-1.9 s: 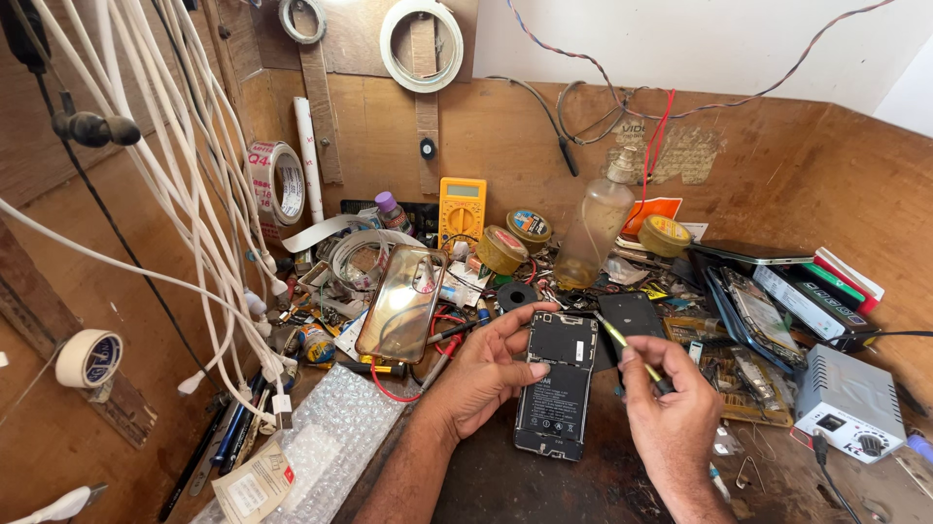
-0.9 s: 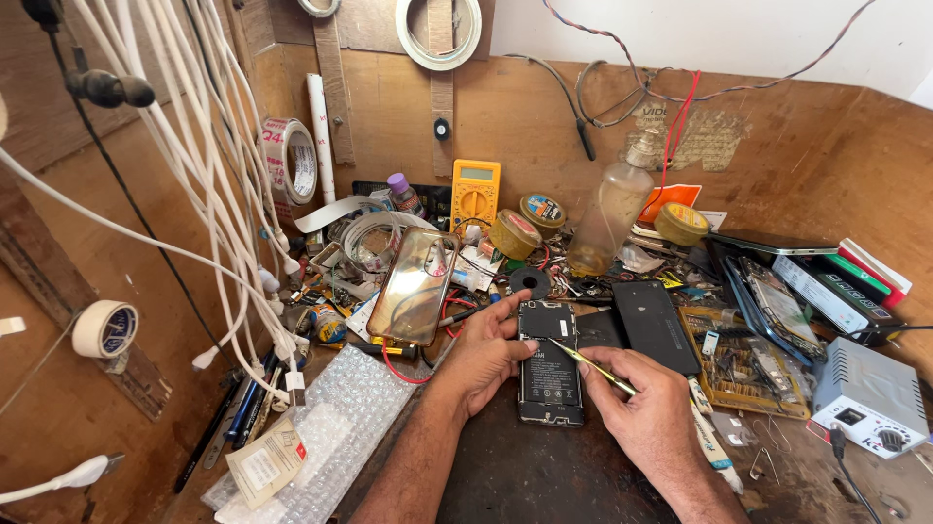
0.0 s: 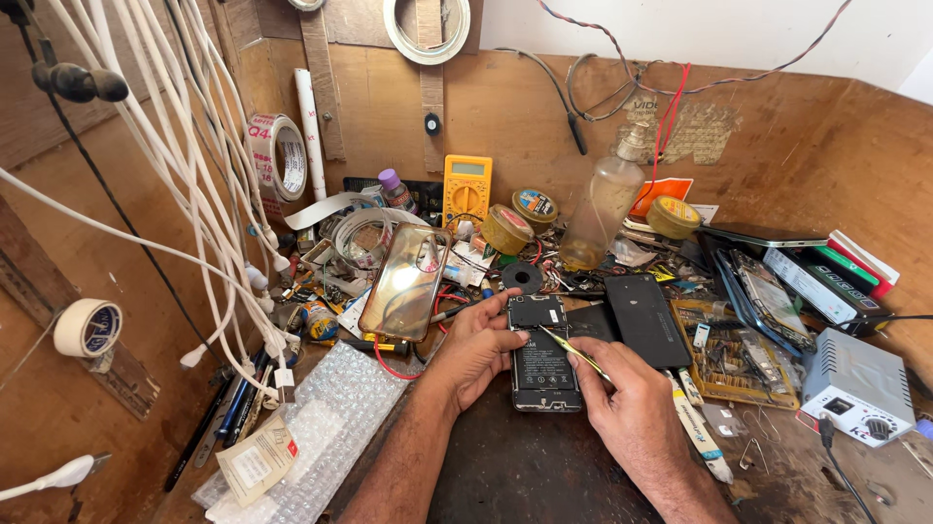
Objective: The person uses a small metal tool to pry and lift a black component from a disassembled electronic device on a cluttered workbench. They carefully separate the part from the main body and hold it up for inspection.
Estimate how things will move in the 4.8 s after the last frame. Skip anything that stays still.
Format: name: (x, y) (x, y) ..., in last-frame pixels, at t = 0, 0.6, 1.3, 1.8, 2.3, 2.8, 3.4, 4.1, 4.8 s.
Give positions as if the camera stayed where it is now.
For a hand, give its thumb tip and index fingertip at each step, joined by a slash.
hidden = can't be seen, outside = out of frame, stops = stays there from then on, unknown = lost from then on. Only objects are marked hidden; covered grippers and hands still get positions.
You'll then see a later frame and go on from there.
yellow-green metal tweezers: (577, 355) (577, 353) (606, 344) (602, 344) (597, 337) (587, 322) (612, 314) (641, 314) (617, 318)
black motherboard cover with white sticker: (535, 311) (533, 308) (533, 308) (540, 311) (537, 329) (537, 330) (587, 305) (621, 318) hidden
left hand: (524, 336)/(523, 289) (530, 329)/(526, 291) (526, 327)/(527, 289) (529, 332)/(532, 292) (531, 339)/(540, 292) (525, 347)/(537, 295) (525, 315)/(531, 296) (504, 302)/(532, 294) (520, 312)/(530, 298)
right hand: (573, 362)/(573, 345) (574, 360)/(574, 343) (599, 343)/(600, 330) (592, 345)/(590, 334) (593, 341)/(591, 336) (563, 348)/(584, 335) (578, 330)/(600, 308) (629, 330)/(653, 318) (581, 339)/(594, 315)

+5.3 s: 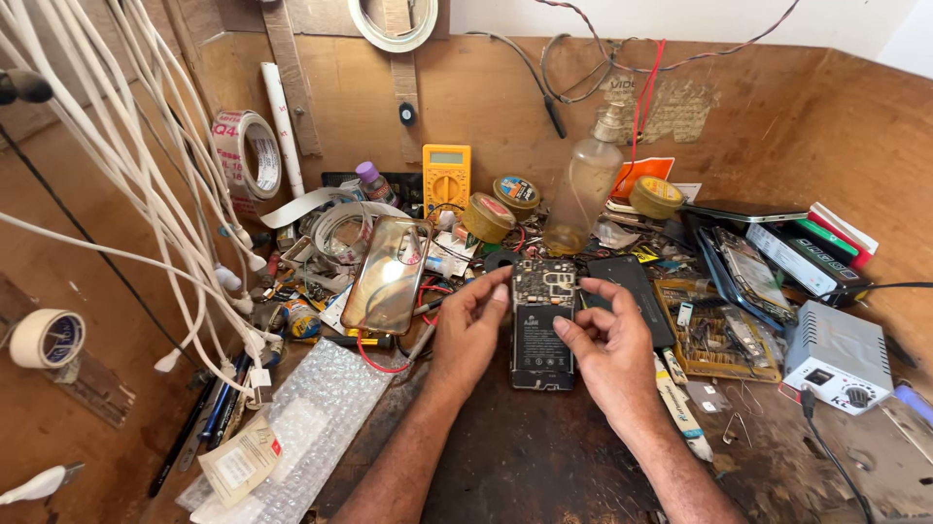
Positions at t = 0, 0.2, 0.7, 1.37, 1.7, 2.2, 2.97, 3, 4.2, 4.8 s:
left hand: (507, 286)/(517, 265) (516, 292)/(510, 257) (528, 297)/(530, 277) (529, 319)/(534, 289) (529, 320)/(534, 291) stops
right hand: (558, 325)/(581, 285) (568, 317)/(592, 280) (573, 308)/(587, 286) (563, 314)/(554, 300) (563, 309)/(554, 302) (567, 307)/(557, 304) (550, 317)/(542, 302) (549, 317)/(542, 302) (556, 307)/(547, 304) (556, 304)/(547, 304)

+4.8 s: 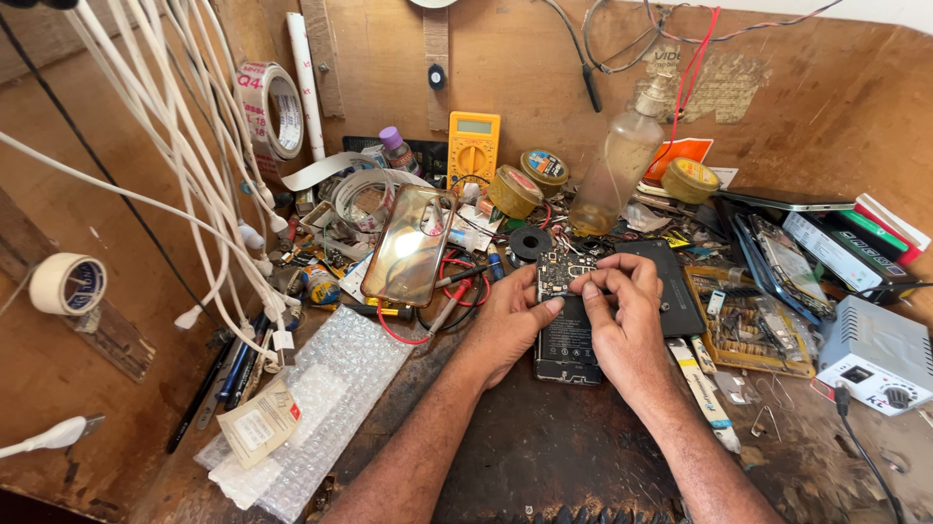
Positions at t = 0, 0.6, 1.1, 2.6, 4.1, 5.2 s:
right hand: (585, 288)/(575, 288) (573, 296)/(568, 286) (574, 295)/(569, 288) (583, 294)/(576, 292) (579, 323)/(562, 305) (571, 331)/(558, 310)

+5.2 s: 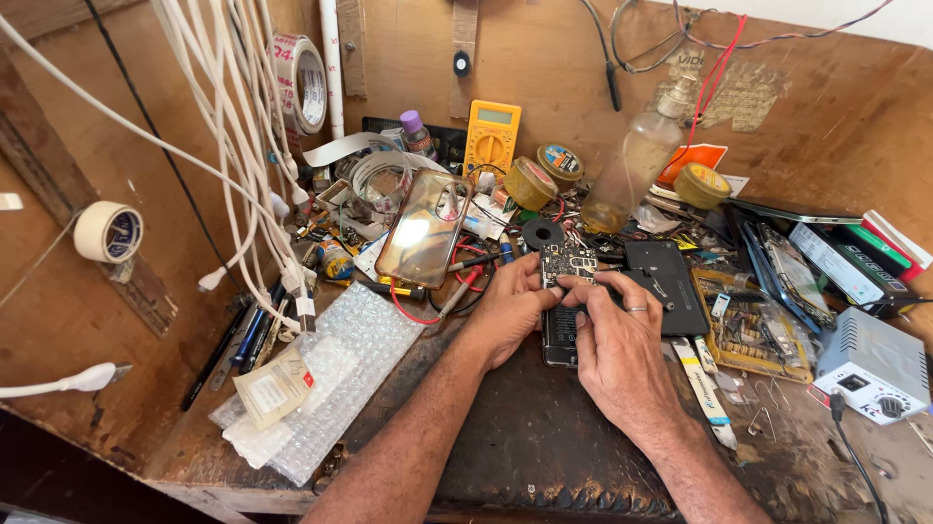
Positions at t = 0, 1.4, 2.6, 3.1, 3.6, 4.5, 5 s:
opened smartphone with exposed battery: (569, 306) (568, 309) (569, 309) (572, 308) (570, 321) stops
left hand: (558, 293)/(567, 266) (557, 295)/(567, 264) (555, 295)/(566, 262) (560, 294)/(570, 261) (580, 297)/(578, 269) (582, 299)/(574, 272) (575, 271)/(574, 271)
right hand: (582, 322)/(571, 300) (604, 317)/(592, 298) (605, 324)/(588, 293) (639, 298)/(647, 285) (610, 300)/(626, 286) (610, 305)/(617, 296) (613, 304)/(618, 295)

